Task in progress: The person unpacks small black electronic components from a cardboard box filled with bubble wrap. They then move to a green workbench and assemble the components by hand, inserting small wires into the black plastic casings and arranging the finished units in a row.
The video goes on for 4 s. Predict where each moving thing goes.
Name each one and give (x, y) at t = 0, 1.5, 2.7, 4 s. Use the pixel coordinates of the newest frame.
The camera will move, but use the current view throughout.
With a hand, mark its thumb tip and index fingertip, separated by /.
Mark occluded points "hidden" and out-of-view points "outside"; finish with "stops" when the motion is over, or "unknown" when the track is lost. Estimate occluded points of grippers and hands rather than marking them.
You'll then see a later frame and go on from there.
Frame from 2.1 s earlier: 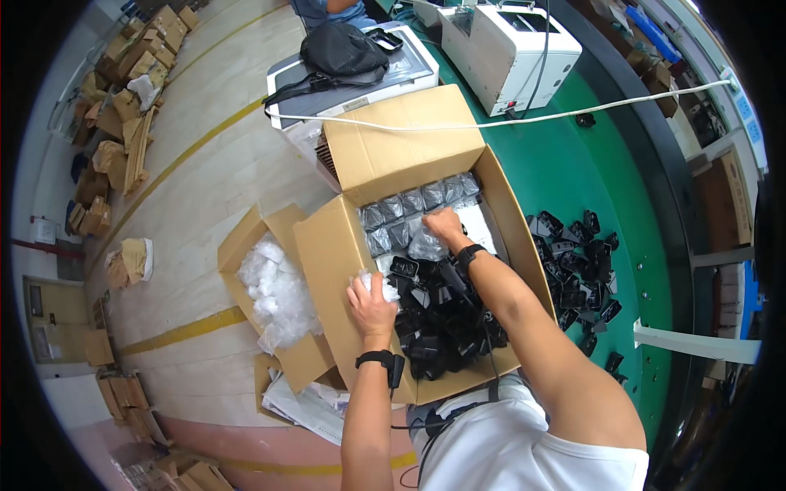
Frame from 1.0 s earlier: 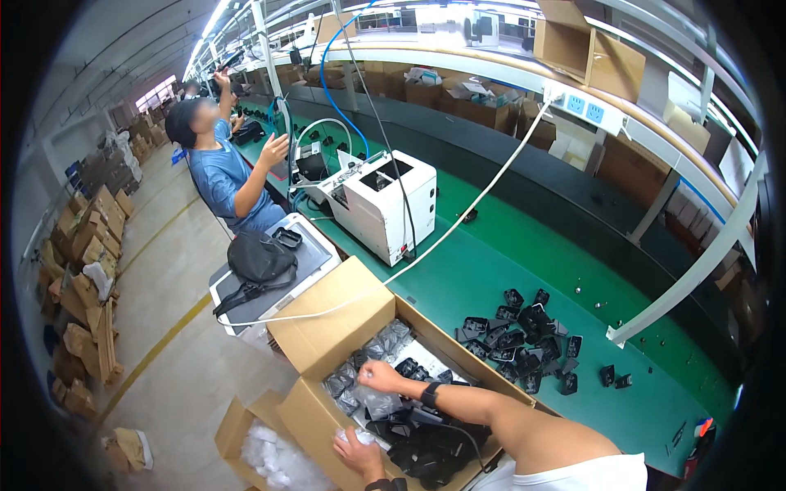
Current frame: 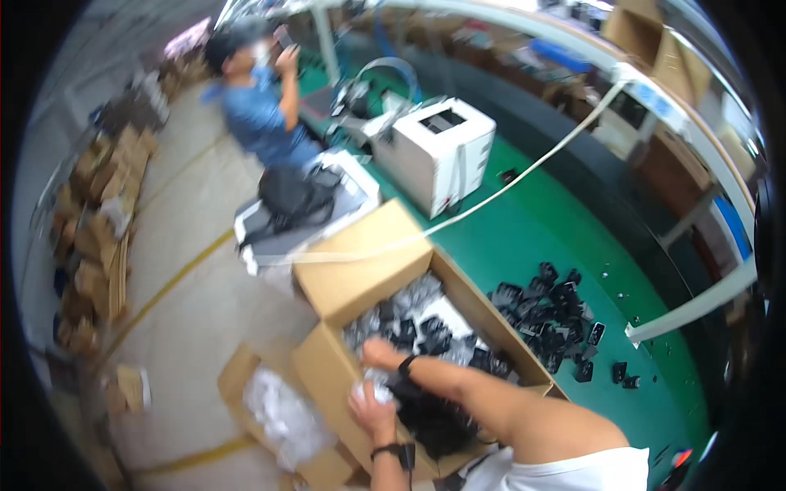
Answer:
bunch of clear plastic bags: (376, 371) (371, 357) (386, 362) (395, 329)
right hand: (360, 364)/(367, 356) (348, 339)/(352, 337) (362, 343)/(363, 343) (383, 305)/(395, 300)

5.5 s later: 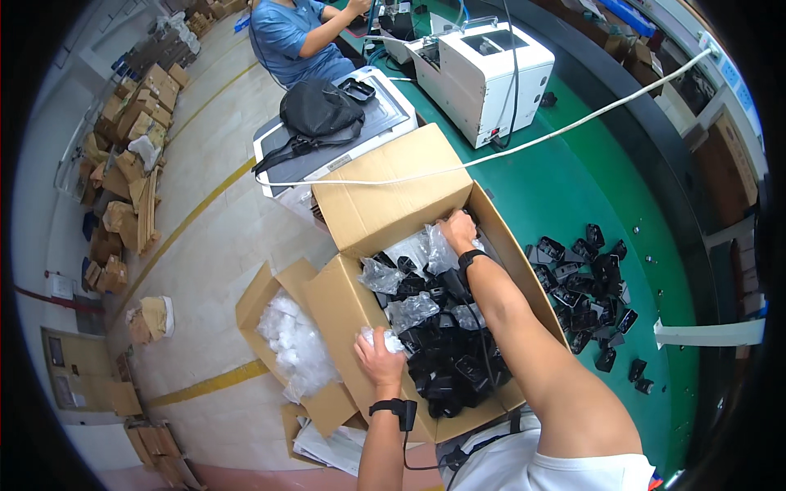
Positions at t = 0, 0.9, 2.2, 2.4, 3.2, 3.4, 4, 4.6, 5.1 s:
crumpled white wad of plastic bags: (384, 341) (382, 339) (381, 327) (383, 325) (446, 369) (444, 366) (438, 345) (434, 403) (421, 389)
bunch of clear plastic bags: (441, 249) (453, 242) (476, 257) (486, 294) (485, 386) (485, 382) (432, 350) hidden hidden
left hand: (388, 345)/(382, 329) (389, 343)/(382, 327) (387, 330)/(379, 317) (405, 325)/(389, 317) (493, 369)/(462, 325) (483, 366)/(460, 330) (436, 324)/(444, 289) (427, 390)/(430, 366) (427, 368)/(426, 361)
right hand: (440, 222)/(450, 222) (460, 213)/(462, 215) (481, 230)/(491, 234) (470, 271)/(476, 262) (434, 327)/(442, 321) (428, 327)/(423, 323) (443, 331)/(435, 324) (422, 399)/(420, 394) (419, 365)/(413, 366)

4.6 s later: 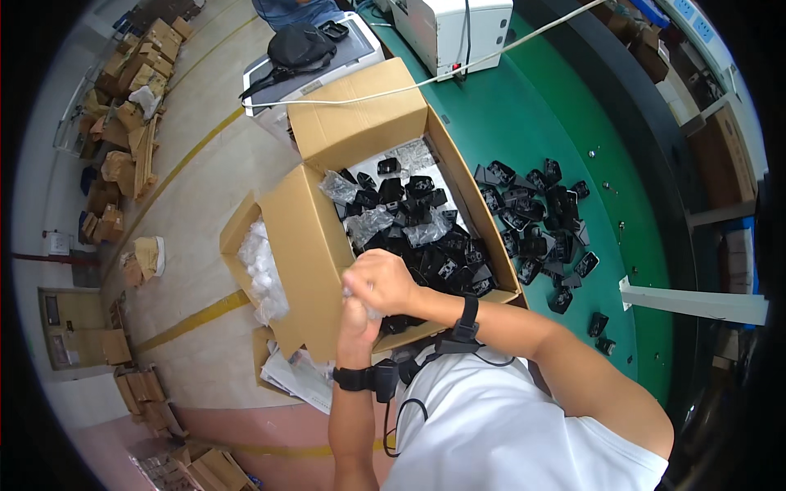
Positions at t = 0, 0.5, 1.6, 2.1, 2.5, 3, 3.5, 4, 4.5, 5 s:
crumpled white wad of plastic bags: (361, 295) (357, 288) (361, 316) (344, 277) (335, 280) (333, 284) (343, 334) (340, 306) (420, 268) (442, 259)
small clear plastic bag: (338, 188) (338, 188) (338, 188) (338, 188) (338, 188) (338, 188) (351, 184) (330, 216) (411, 215) (435, 232)
small clear plastic bag: (368, 225) (368, 225) (368, 225) (356, 241) hidden hidden hidden hidden hidden hidden
small clear plastic bag: (427, 230) (427, 230) (380, 249) (352, 247) hidden hidden hidden hidden hidden hidden
left hand: (355, 279)/(363, 259) (362, 264)/(364, 259) (370, 304)/(369, 294) (340, 267)/(337, 240) (334, 265)/(347, 258) (335, 273)/(348, 265) (338, 323)/(344, 324) (343, 297)/(341, 272) (426, 264)/(401, 227) (456, 259)/(438, 234)
right hand: (346, 283)/(349, 283) (355, 262)/(354, 267) (380, 227)/(378, 224) (357, 257)/(356, 253) (339, 292)/(329, 268) (308, 283)/(318, 281) (369, 194)/(362, 183) (346, 201)/(349, 200) (422, 214)/(421, 219) (445, 228)/(446, 226)

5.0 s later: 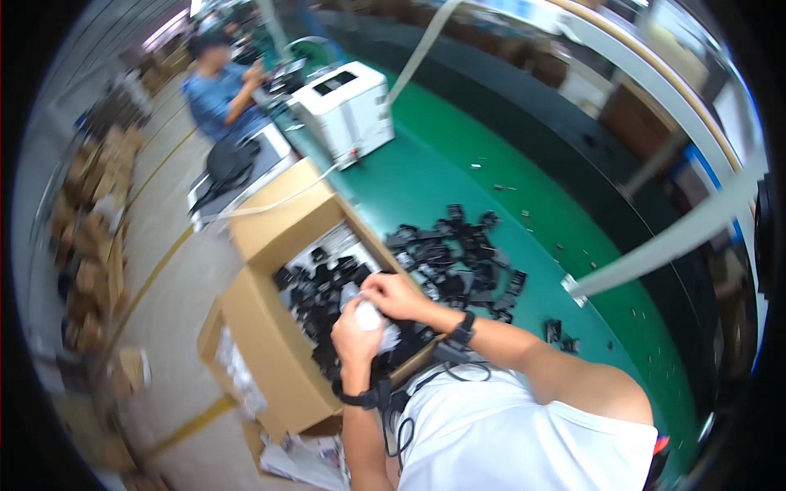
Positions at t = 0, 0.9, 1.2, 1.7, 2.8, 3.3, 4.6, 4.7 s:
crumpled white wad of plastic bags: (370, 318) (334, 275) (332, 258) (379, 263) (357, 259) (353, 277) (370, 265) (372, 261)
small clear plastic bag: (355, 296) (373, 254) (372, 248) (392, 245) (355, 253) (354, 279) (375, 264) (377, 259)
left hand: (381, 315)/(361, 298) (347, 265)/(356, 256) (347, 253)/(355, 254) (395, 270)/(380, 249) (372, 271)/(354, 255) (353, 285)/(352, 268) (399, 287)/(370, 266) (394, 287)/(374, 268)
right hand: (365, 292)/(368, 290) (380, 290)/(384, 280) (372, 279)/(379, 275) (401, 268)/(412, 271) (377, 288)/(385, 281) (371, 301)/(361, 288) (377, 269)/(395, 271) (381, 263)/(397, 268)

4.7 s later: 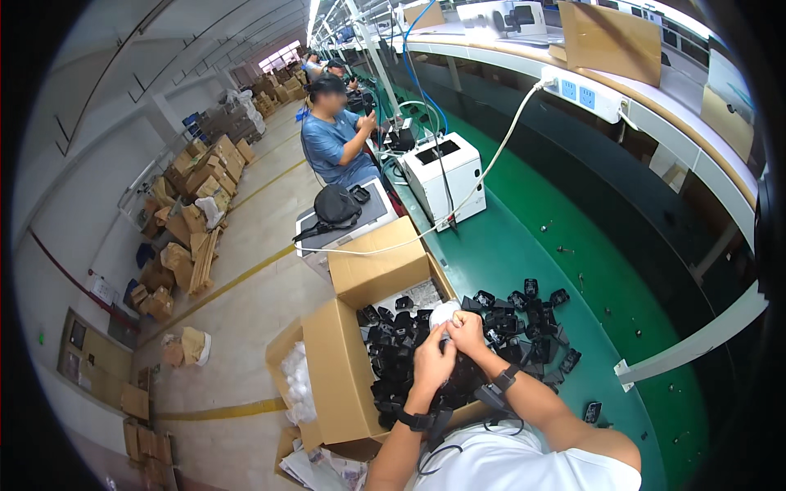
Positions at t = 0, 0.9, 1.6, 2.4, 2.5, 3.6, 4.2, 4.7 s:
crumpled white wad of plastic bags: (443, 318) (397, 364) (279, 389) hidden hidden hidden hidden hidden
small clear plastic bag: (443, 318) (387, 372) hidden hidden hidden hidden hidden hidden
left hand: (454, 344)/(441, 325) (383, 376)/(388, 384) (296, 399)/(284, 397) (335, 407)/(327, 399) (336, 408)/(328, 401) (403, 357)/(409, 356) (559, 396)/(572, 387) (603, 415)/(607, 412)
right hand: (448, 321)/(461, 328) (395, 376)/(406, 373) (379, 412)/(368, 393) (531, 287)/(529, 283) (534, 272)/(533, 268) (610, 343)/(617, 333) (629, 470)/(644, 472) (623, 373)/(637, 353)

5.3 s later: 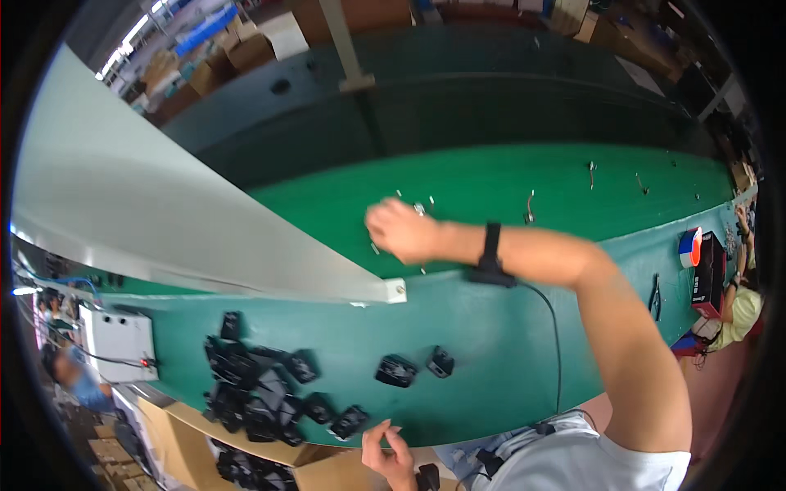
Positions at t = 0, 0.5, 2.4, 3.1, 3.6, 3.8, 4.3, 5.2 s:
bunch of small wired components: hidden hidden (672, 191) (647, 198) (583, 311) stops
left hand: (391, 429)/(390, 422) (419, 388)/(420, 383) (402, 395)/(398, 393) (407, 380)/(389, 374) (440, 389)/(435, 381) (531, 378)/(537, 349) (587, 337)/(594, 287) (595, 326)/(589, 301)
right hand: (384, 246)/(383, 240) (384, 246)/(386, 234) (675, 181)/(678, 186) (639, 182)/(634, 187) (614, 300)/(603, 277) (659, 279)/(653, 265) (714, 204)/(714, 208) (672, 192)/(672, 183)

